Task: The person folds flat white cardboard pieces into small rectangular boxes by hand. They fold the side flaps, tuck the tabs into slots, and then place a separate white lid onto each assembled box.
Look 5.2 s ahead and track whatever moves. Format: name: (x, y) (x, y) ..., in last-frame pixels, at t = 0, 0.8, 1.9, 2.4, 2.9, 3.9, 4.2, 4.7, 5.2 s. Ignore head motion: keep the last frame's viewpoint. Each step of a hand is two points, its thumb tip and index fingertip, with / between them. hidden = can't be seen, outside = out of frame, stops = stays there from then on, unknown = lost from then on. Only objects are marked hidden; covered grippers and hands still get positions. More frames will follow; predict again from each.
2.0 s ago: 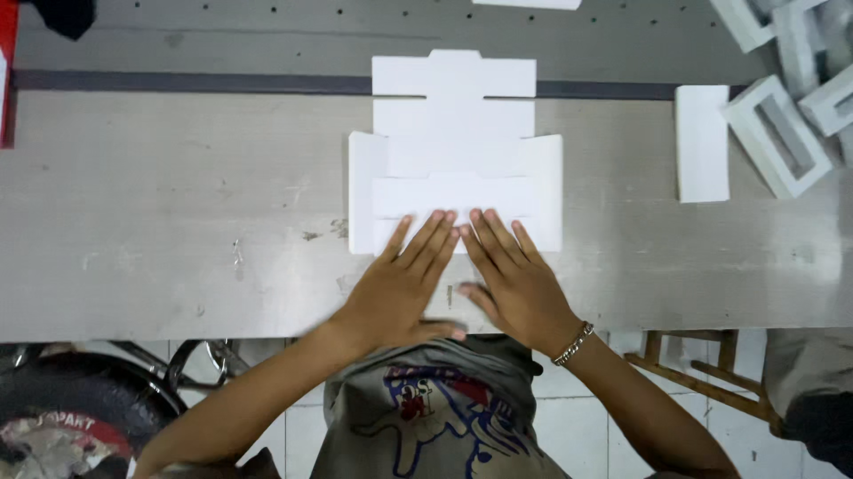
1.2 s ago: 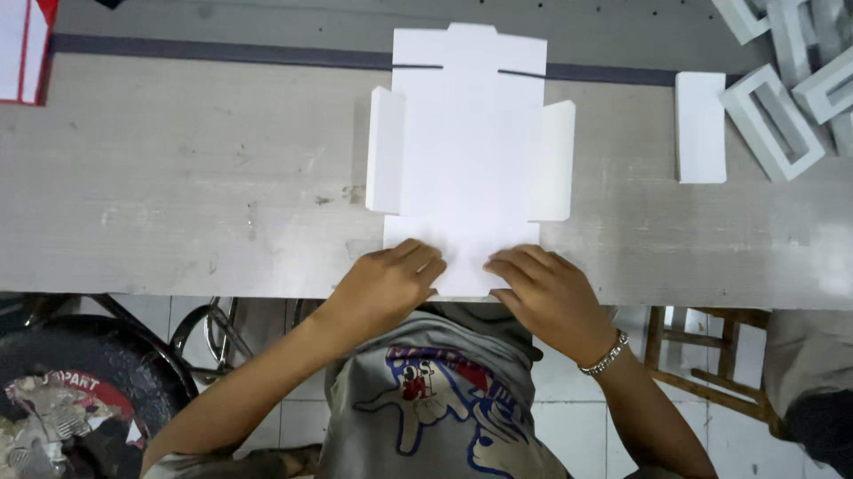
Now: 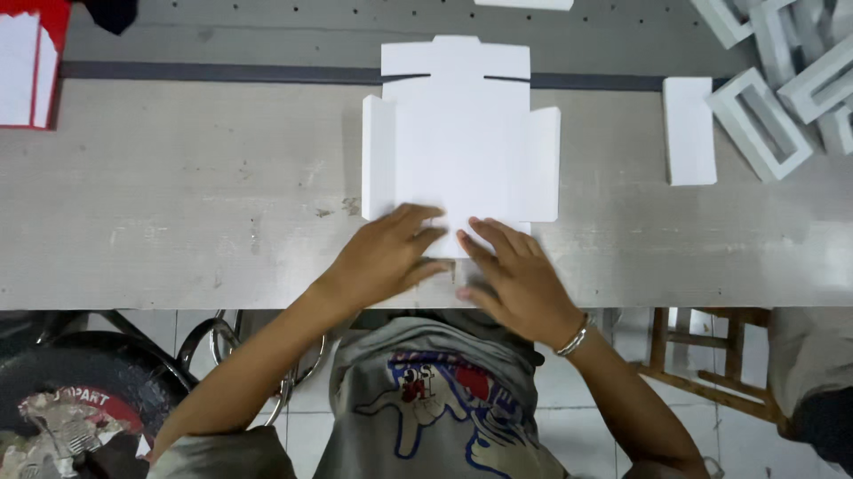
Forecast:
white cardboard box blank: (461, 160) (501, 111) (456, 141) (451, 152) (460, 186) (492, 95) (455, 121) (450, 133) (447, 129)
left hand: (443, 268)/(439, 232) (488, 182)/(503, 168) (454, 190)/(456, 141) (461, 203)/(456, 161) (406, 251)/(401, 255) (453, 264)/(508, 176) (382, 220)/(450, 200) (401, 224)/(425, 203) (416, 163)/(426, 125)
right hand: (458, 297)/(461, 241) (522, 164)/(511, 169) (469, 180)/(456, 136) (481, 175)/(466, 123) (655, 41)/(580, 120) (526, 242)/(531, 257) (476, 297)/(473, 295) (527, 237)/(494, 198) (480, 148)/(503, 105)

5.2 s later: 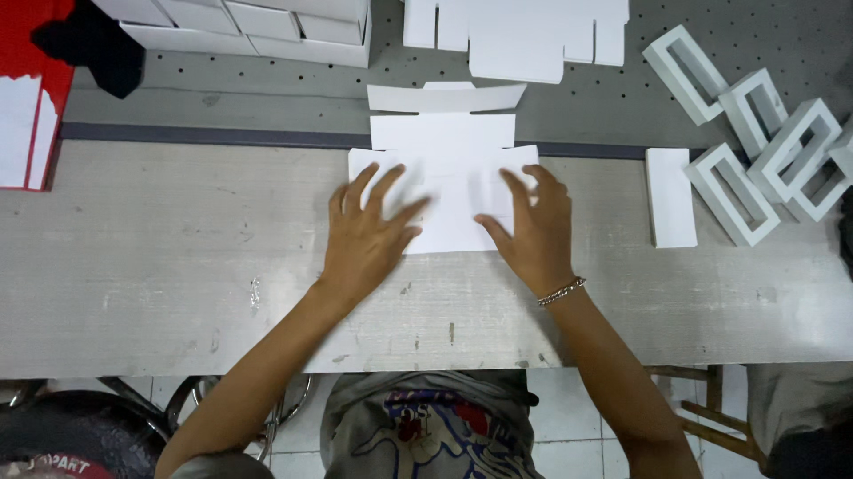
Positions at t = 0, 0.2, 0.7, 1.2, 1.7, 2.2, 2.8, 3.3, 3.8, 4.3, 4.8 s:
white cardboard box blank: (445, 200) (444, 198) (449, 202) (444, 193) (445, 179) (446, 174) (437, 176) (440, 170) (456, 204) (457, 247) (458, 256)
left hand: (416, 232)/(426, 199) (435, 278)/(449, 240) (420, 234)/(425, 184) (415, 307)/(420, 290) (440, 287)/(446, 252) (437, 263)/(435, 224) (437, 212)/(444, 186) (464, 244)/(452, 171) (432, 261)/(441, 252) (388, 308)/(417, 286) (395, 313)/(399, 295)
right hand: (476, 215)/(498, 178) (458, 261)/(447, 217) (481, 231)/(496, 182) (479, 305)/(472, 289) (463, 263)/(458, 243) (464, 271)/(460, 232) (463, 213)/(458, 183) (434, 280)/(451, 168) (495, 268)/(483, 205) (486, 357)/(479, 265) (430, 333)/(416, 300)

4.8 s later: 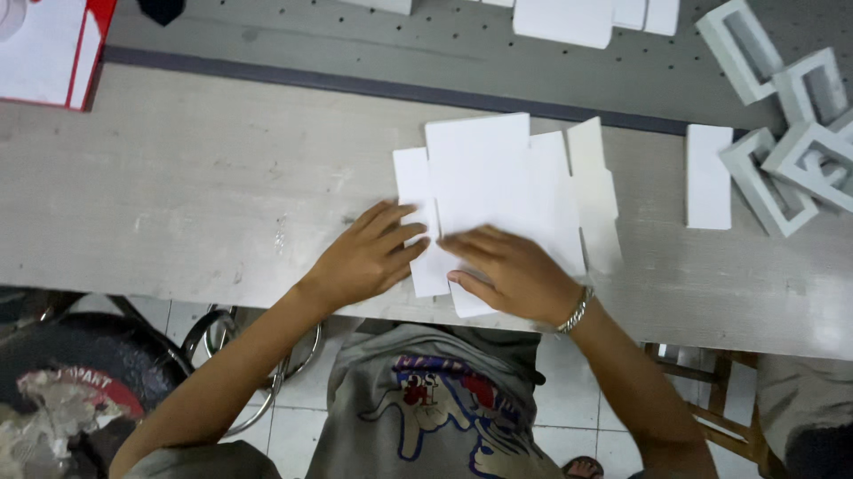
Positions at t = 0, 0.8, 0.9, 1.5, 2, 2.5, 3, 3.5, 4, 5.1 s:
white cardboard box blank: (486, 213) (486, 211) (487, 213) (491, 223) (365, 192) (403, 214) (404, 203) (405, 203) (437, 202) (451, 233)
left hand: (417, 265)/(423, 247) (409, 241)/(401, 234) (410, 235)/(395, 210) (422, 200)/(395, 146) (454, 251)/(469, 265) (501, 350)/(508, 335) (443, 230)/(451, 222) (424, 229)/(418, 184) (358, 264)/(380, 225) (374, 261)/(380, 247)
right hand: (452, 284)/(440, 252) (433, 240)/(443, 240) (430, 236)/(440, 223) (455, 256)/(448, 245) (486, 273)/(463, 245) (494, 241)/(483, 228) (486, 222)/(501, 224) (480, 215)/(485, 181) (516, 221)/(530, 194) (530, 260)/(538, 262)

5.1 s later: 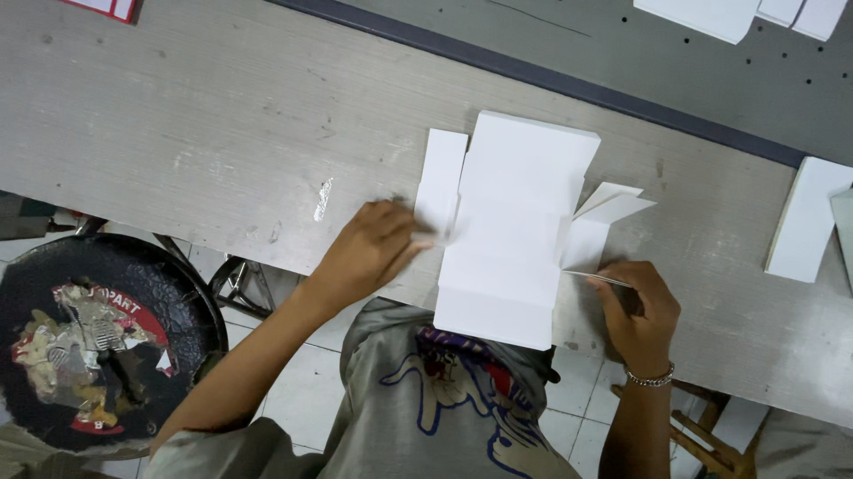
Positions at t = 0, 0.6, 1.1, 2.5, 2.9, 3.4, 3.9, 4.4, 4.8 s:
white cardboard box blank: (513, 230) (517, 221) (534, 219) (546, 143) (538, 156) (543, 157) (562, 155) (547, 155) (538, 149)
left hand: (426, 246)/(433, 232) (451, 227)/(454, 183) (492, 219)/(471, 138) (562, 184)/(596, 172) (558, 190)/(596, 184) (567, 186)/(610, 166) (565, 222)/(620, 174) (449, 201)/(469, 145) (485, 174)/(516, 171)
right hand: (592, 275)/(601, 279) (587, 274)/(597, 274) (566, 290)/(570, 279) (621, 244)/(609, 193) (623, 240)/(611, 208) (613, 198)/(661, 165) (627, 209)/(714, 161) (608, 215)/(632, 195) (568, 190)/(565, 184)

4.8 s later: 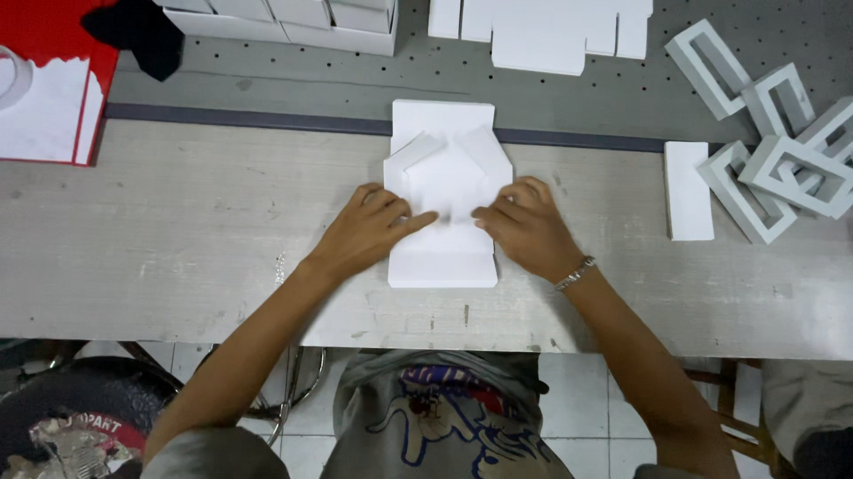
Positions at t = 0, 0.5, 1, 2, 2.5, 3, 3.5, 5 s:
white cardboard box blank: (445, 190) (442, 188) (441, 187) (443, 167) (444, 159) (444, 159) (440, 160) (445, 175)
left hand: (409, 220)/(432, 212) (414, 211)/(428, 207) (415, 212)/(425, 209) (390, 218)/(414, 209) (401, 208)/(395, 153) (401, 214)/(413, 191) (401, 215)/(394, 192) (425, 208)/(422, 207)
right hand: (481, 217)/(477, 213) (459, 211)/(459, 210) (460, 211)/(456, 208) (483, 218)/(466, 215) (479, 197)/(486, 188) (474, 213)/(475, 195) (504, 209)/(513, 171) (459, 205)/(465, 205)

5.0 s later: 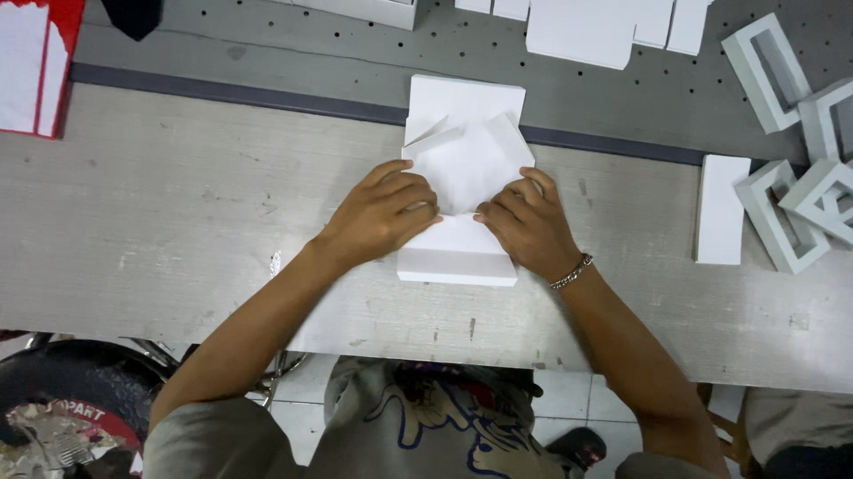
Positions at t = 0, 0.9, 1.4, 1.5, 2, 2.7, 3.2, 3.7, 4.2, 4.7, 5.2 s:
white cardboard box blank: (464, 178) (463, 177) (464, 176) (466, 175) (464, 162) (467, 156) (476, 147) (485, 166) (501, 198) (501, 182) (504, 175)
left hand: (439, 214)/(436, 214) (429, 217)/(442, 210) (393, 237)/(441, 218) (396, 236)/(441, 221) (414, 214)/(434, 168) (427, 210)/(418, 196) (424, 196)/(423, 193) (460, 223)/(466, 224) (459, 238)/(455, 252) (458, 212)/(459, 226) (464, 227)/(468, 220)
right hand: (476, 211)/(482, 212) (480, 235)/(475, 211) (502, 246)/(470, 207) (500, 244)/(474, 211) (506, 214)/(501, 174) (479, 212)/(488, 204) (484, 210)/(493, 205) (476, 240)/(488, 225) (516, 260)/(510, 251) (500, 248)/(500, 250) (513, 244)/(506, 248)

